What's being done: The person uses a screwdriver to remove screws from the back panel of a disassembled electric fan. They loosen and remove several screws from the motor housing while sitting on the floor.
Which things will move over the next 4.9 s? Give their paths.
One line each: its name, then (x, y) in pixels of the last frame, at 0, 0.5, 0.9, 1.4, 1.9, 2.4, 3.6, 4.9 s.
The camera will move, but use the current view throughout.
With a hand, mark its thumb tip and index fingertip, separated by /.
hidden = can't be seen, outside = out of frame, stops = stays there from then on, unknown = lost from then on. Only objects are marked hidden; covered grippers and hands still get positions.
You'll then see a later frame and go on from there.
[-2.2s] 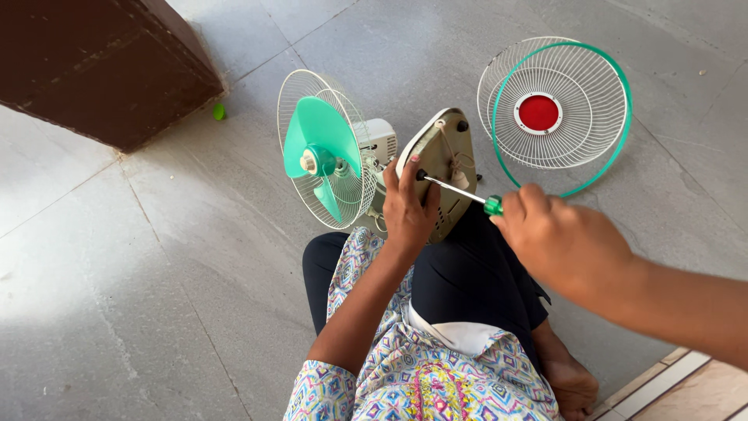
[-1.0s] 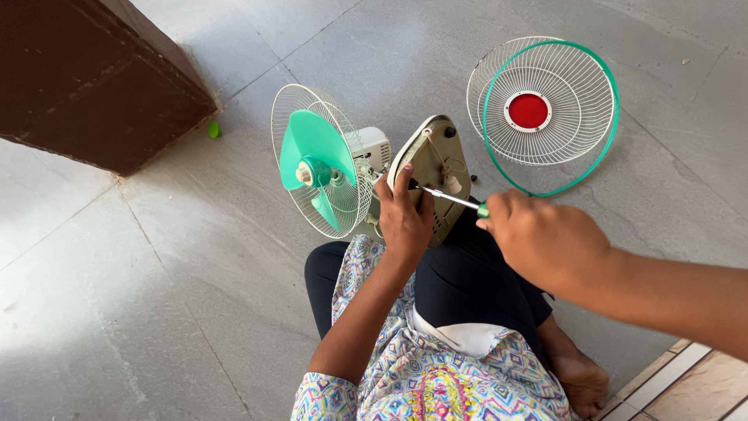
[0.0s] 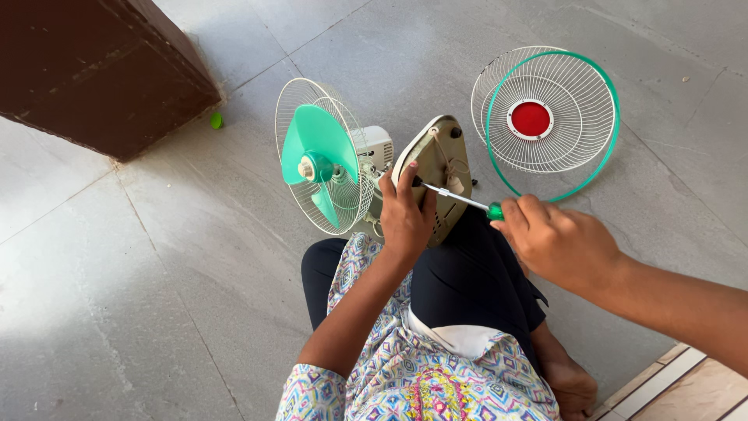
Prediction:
green-handled screwdriver: (483, 207) (476, 214) (482, 201) (480, 208) (475, 212) (481, 197) (480, 212) (477, 227)
right hand: (500, 226)/(518, 209) (492, 212)/(486, 242) (514, 207)/(517, 203) (494, 228)/(518, 218) (483, 215)/(492, 235) (516, 206)/(503, 191) (500, 235)/(509, 218) (485, 253)/(498, 224)

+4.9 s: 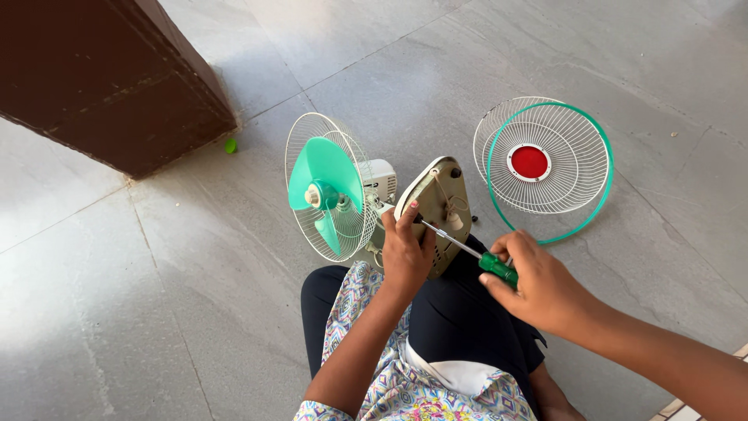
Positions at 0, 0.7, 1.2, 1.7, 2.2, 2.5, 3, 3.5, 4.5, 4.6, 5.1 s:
green-handled screwdriver: (476, 254) (473, 249) (474, 251) (469, 256) (470, 272) (492, 272) (523, 282) (532, 238) (502, 195) (501, 194) (499, 190)
table fan with green blades: (378, 202) (377, 202) (375, 201) (378, 201) (382, 199) (382, 197) (386, 195) (378, 197) (369, 189) stops
left hand: (431, 228)/(410, 202) (428, 228)/(408, 202) (428, 228)/(408, 202) (432, 227)/(410, 203) (428, 226)/(404, 203) (422, 223)/(394, 198) (418, 203)/(392, 176) (436, 181)/(416, 141) (421, 174)/(422, 148) (422, 173)/(423, 147) (419, 175)/(427, 151)
right hand: (483, 279)/(496, 252) (481, 269)/(489, 239) (481, 269)/(488, 245) (476, 268)/(480, 262) (480, 287)/(472, 278) (497, 291)/(493, 277) (530, 302)/(534, 276) (542, 257)/(549, 236) (514, 208)/(517, 192) (513, 208)/(515, 192) (511, 202)/(513, 186)

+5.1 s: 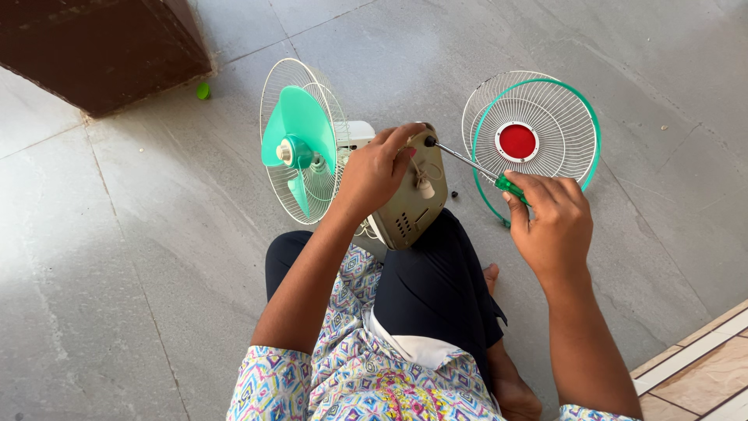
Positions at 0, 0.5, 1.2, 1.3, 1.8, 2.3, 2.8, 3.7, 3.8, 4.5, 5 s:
left hand: (409, 152)/(420, 126) (412, 154)/(430, 132) (412, 154)/(422, 121) (411, 153)/(424, 126) (413, 157)/(428, 137) (414, 162)/(431, 141) (419, 171)/(436, 147) (419, 169)/(423, 134) stops
right hand: (504, 191)/(508, 174) (507, 185)/(505, 171) (505, 187)/(506, 171) (506, 186)/(506, 171) (505, 184)/(508, 164) (512, 179)/(506, 194) (502, 207)/(522, 200) (528, 169)/(534, 175) (527, 168)/(532, 175) (505, 178)/(517, 210) (505, 192)/(525, 194)

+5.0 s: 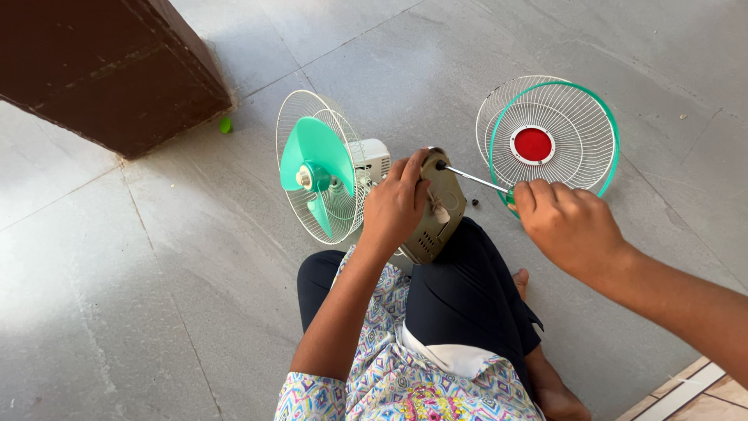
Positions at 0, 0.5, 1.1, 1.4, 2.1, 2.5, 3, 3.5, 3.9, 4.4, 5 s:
green-handled screwdriver: (504, 192) (502, 195) (481, 233) (495, 248) (475, 287) (463, 282) (547, 241) (486, 197) (470, 187) (507, 205) (447, 239)
table fan with green blades: (368, 181) (368, 183) (364, 182) (362, 180) (361, 173) (366, 176) (365, 179) (363, 166) (363, 169) (366, 170) (365, 176)
small black rubber foot with screw: (475, 202) (475, 202) (475, 202) (475, 202) (475, 202) (475, 202) (475, 202) (475, 202) (465, 215) (451, 234) (430, 262)
left hand: (427, 181)/(423, 149) (427, 187)/(423, 154) (401, 169)/(397, 152) (367, 186)/(366, 163) (401, 230)/(377, 215) (407, 236)/(389, 225) (405, 249)/(385, 233) (403, 259)/(391, 237) (405, 261)/(402, 247) (410, 262)/(396, 239) (404, 251)/(392, 235)
right hand: (515, 197)/(535, 198) (513, 189)/(517, 221) (501, 249)/(490, 245) (507, 268)/(500, 260) (485, 302)/(486, 285) (472, 298)/(474, 282) (534, 257)/(546, 243) (480, 203)/(485, 196) (468, 193)/(474, 185) (494, 219)/(496, 214) (432, 258)/(431, 249)

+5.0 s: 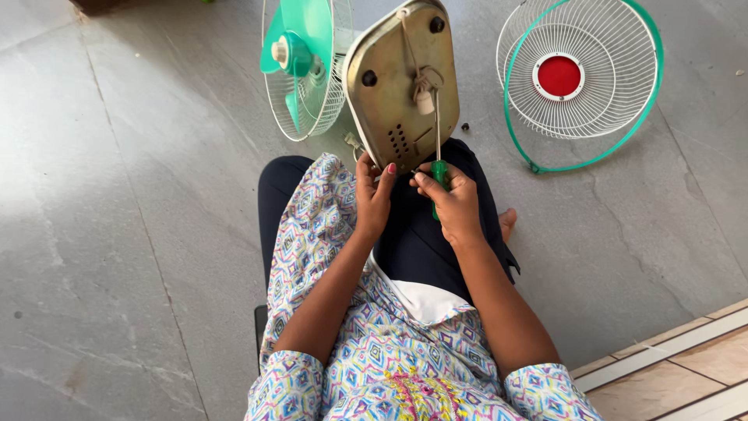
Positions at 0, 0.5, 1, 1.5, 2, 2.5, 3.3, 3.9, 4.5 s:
green-handled screwdriver: (438, 158) (433, 151) (435, 149) (435, 149) (438, 151) (434, 146) (444, 158) (466, 213) (449, 204)
small black rubber foot with screw: (414, 177) (406, 170) (406, 169) (405, 168) (404, 167) hidden hidden (400, 151) (403, 155)
left hand: (390, 168)/(379, 150) (386, 177)/(378, 161) (384, 270)/(373, 255) (368, 195)/(360, 195) (392, 183)/(372, 154) (397, 171)/(377, 144) (399, 176)/(397, 163) (399, 162)/(401, 151) (400, 166)/(403, 154)
right hand: (418, 176)/(419, 168) (408, 170)/(413, 164) (408, 168)/(416, 167) (406, 165)/(412, 167) (408, 168)/(413, 168) (411, 154)/(412, 169) (422, 179)/(427, 169) (473, 231)/(484, 215) (455, 219)/(463, 207)

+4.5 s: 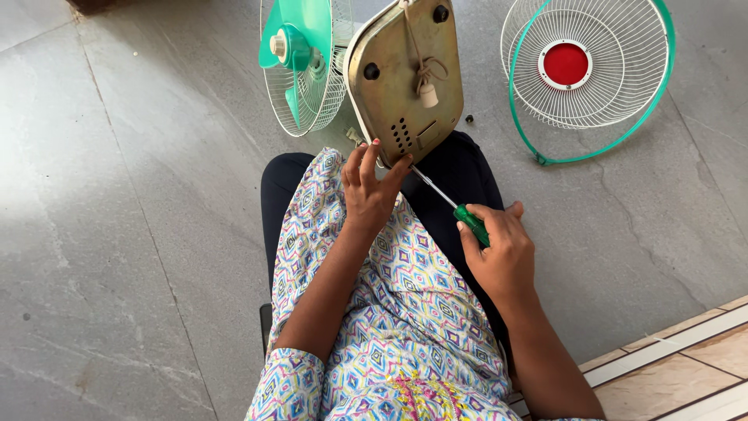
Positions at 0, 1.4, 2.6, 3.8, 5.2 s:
green-handled screwdriver: (456, 207) (454, 209) (453, 211) (452, 226) (454, 225)
left hand: (405, 169)/(408, 156) (433, 206)/(447, 187) (441, 216)/(459, 197) (473, 235)/(465, 224) (470, 238)/(467, 228)
right hand: (462, 222)/(470, 210) (468, 232)/(479, 222) (470, 238)/(484, 218) (472, 240)/(478, 250) (474, 253)/(484, 245)

